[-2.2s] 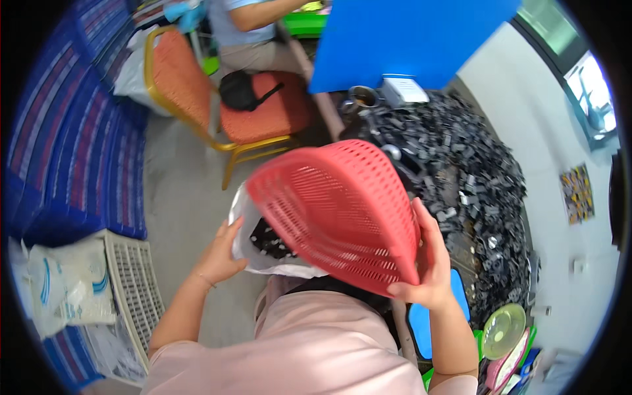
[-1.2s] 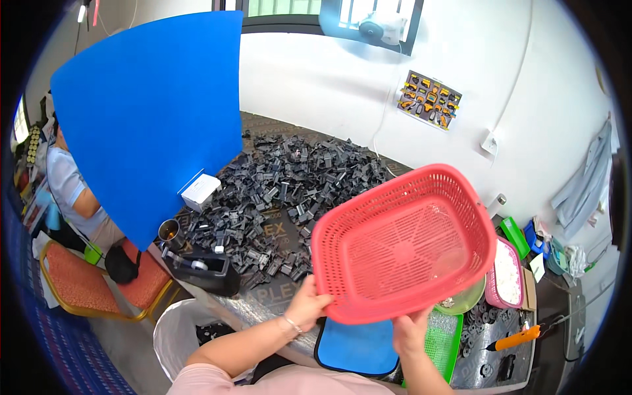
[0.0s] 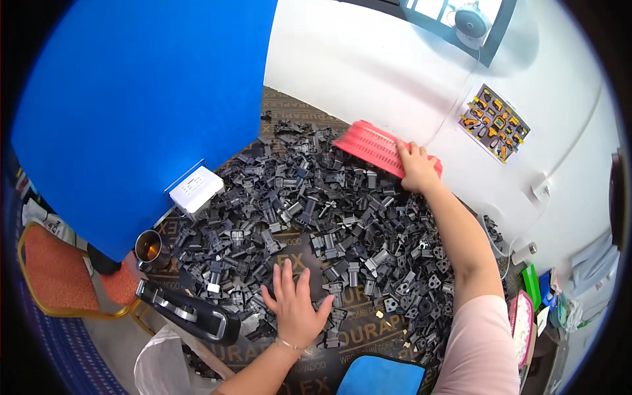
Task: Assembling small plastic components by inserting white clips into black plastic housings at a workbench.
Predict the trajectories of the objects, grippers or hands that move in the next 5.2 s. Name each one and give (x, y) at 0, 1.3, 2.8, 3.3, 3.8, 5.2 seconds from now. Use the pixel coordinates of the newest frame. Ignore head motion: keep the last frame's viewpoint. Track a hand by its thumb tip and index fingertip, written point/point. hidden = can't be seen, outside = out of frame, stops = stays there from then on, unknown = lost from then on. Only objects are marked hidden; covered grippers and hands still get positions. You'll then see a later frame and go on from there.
red plastic basket: (383, 151) (388, 155) (348, 167) stops
left hand: (334, 301)/(311, 276) (370, 323)/(351, 291) (364, 326)/(350, 298) (370, 325)/(357, 296) (116, 240)/(109, 232) unknown
right hand: (409, 180)/(402, 139) (449, 169)/(434, 128) (373, 193)/(363, 175) (407, 332)/(400, 306) outside outside

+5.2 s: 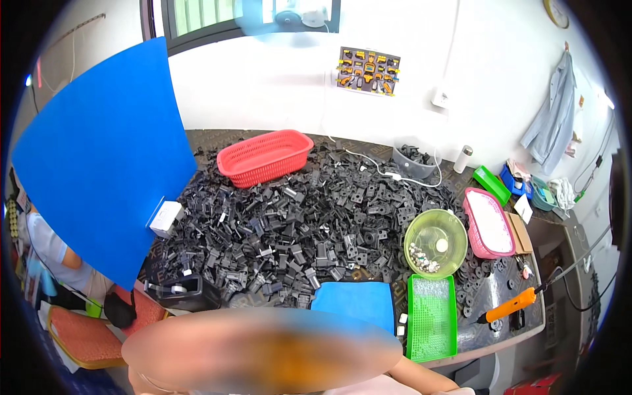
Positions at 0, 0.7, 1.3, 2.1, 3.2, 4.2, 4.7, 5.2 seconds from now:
steel mug: hidden (360, 367) (355, 361) (133, 231) (154, 262) stops
black plastic housing: hidden hidden hidden hidden hidden (342, 289) (337, 305) (334, 312)
left hand: (229, 363)/(231, 355) outside outside (115, 241)/(120, 246) (259, 276)/(259, 261) (329, 282)/(338, 278) (335, 309)/(335, 299) (329, 315)/(330, 306)
right hand: (339, 359)/(332, 343) (338, 358)/(332, 343) (337, 355)/(331, 342) (340, 356)/(336, 343) (356, 286)/(356, 273) (359, 281)/(361, 282) (348, 303)/(350, 300) (476, 207)/(485, 204)

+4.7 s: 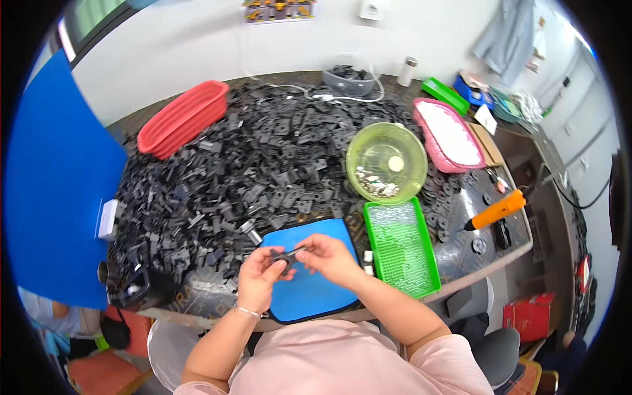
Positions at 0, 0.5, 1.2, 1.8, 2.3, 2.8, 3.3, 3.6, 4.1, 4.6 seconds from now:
black plastic housing: (285, 257) (288, 263) (279, 274) (278, 276) (279, 273) (279, 271) (275, 272) (269, 267) (288, 269) (289, 272)
handful of white clips: hidden hidden hidden (457, 126) (349, 188) (318, 222) stops
left hand: (284, 262)/(281, 250) (284, 268)/(283, 258) (273, 281)/(270, 271) (274, 281)/(272, 270) (274, 278)/(272, 266) (274, 277)/(272, 265) (271, 277)/(270, 266) (266, 273)/(264, 260) (289, 275)/(290, 261) (300, 285)/(304, 270)
right hand: (297, 252)/(299, 247) (430, 115)/(440, 112) (439, 153)/(447, 143) (451, 130)/(457, 127) (345, 209)/(343, 188) (342, 239)/(339, 223) (331, 245)/(332, 230) (325, 248)/(325, 238) (326, 265)/(324, 250) (326, 272)/(324, 256)

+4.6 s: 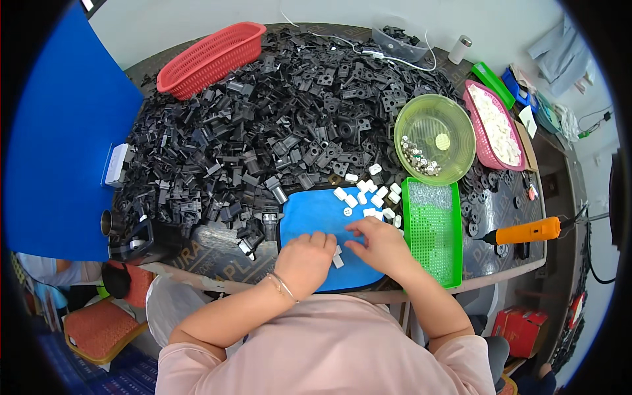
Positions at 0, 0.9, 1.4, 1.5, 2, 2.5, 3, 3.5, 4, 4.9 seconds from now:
black plastic housing: hidden hidden (289, 185) (291, 193) (298, 202) (313, 206) (313, 206) (307, 227) (296, 207) (308, 215)
left hand: (320, 256)/(327, 240) (299, 213)/(293, 203) (292, 179)/(281, 170) (291, 186)/(285, 175) (295, 204)/(298, 191) (291, 187)/(318, 190) (307, 206)/(317, 194) (301, 231)/(307, 216) (290, 214)/(296, 195) (318, 217)/(324, 206)
right hand: (350, 246)/(350, 228) (322, 191)/(325, 174) (306, 199)/(309, 186) (306, 206)/(306, 192) (351, 165)/(349, 152) (329, 197)/(330, 189) (329, 202)/(331, 191) (329, 227)/(330, 219) (332, 201)/(332, 195) (349, 204)/(344, 195)

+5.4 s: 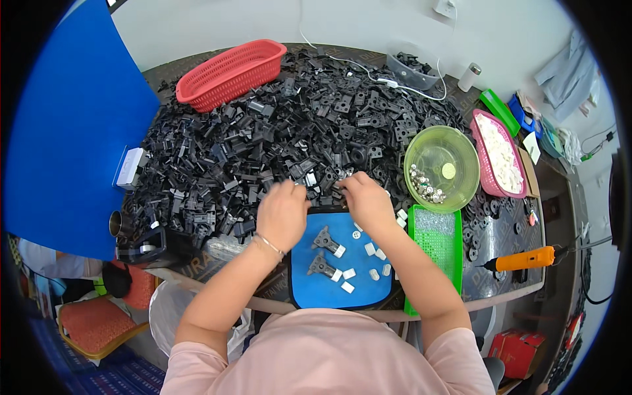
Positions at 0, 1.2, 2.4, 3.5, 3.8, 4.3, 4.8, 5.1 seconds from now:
black plastic housing: hidden (318, 215) (325, 219) (339, 219) (342, 232) (340, 224) stops
left hand: (310, 209)/(302, 196) (314, 235)/(320, 199) (319, 227)/(324, 209) (333, 220)/(337, 208) (341, 227)/(338, 214) (333, 229)/(329, 218) (328, 236)/(325, 224) (307, 248)/(304, 236)
right hand: (347, 194)/(344, 185) (338, 205)/(340, 201) (356, 225)/(357, 217) (356, 234)/(353, 223) (361, 239)/(359, 230) (373, 206)/(372, 193) (357, 159)/(367, 147) (371, 158)/(382, 163)

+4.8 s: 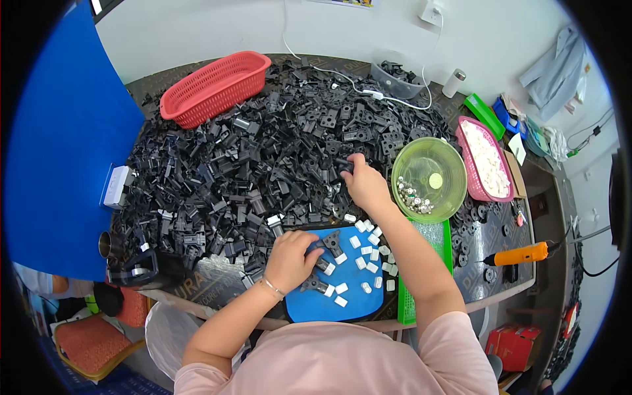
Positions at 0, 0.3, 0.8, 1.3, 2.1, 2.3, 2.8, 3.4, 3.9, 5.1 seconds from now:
black plastic housing: hidden hidden (275, 257) (292, 231) (302, 238) (300, 241) (310, 258) (312, 253) (317, 256) hidden
left hand: (320, 253)/(316, 241) (300, 266)/(296, 255) (278, 264)/(271, 253) (297, 236)/(294, 225) (290, 243)/(292, 229) (291, 246)/(292, 232) (299, 259)/(301, 244) (297, 255)/(303, 241) (309, 259)/(307, 247) (356, 286)/(360, 274)
right hand: (345, 174)/(355, 161) (359, 173)/(371, 177) (409, 58)/(411, 50) (307, 151)/(301, 143) (355, 192)/(356, 182) (355, 195)/(356, 185) (319, 266)/(300, 243) (327, 248)/(328, 238) (328, 258)/(329, 251) (362, 276)/(358, 267)

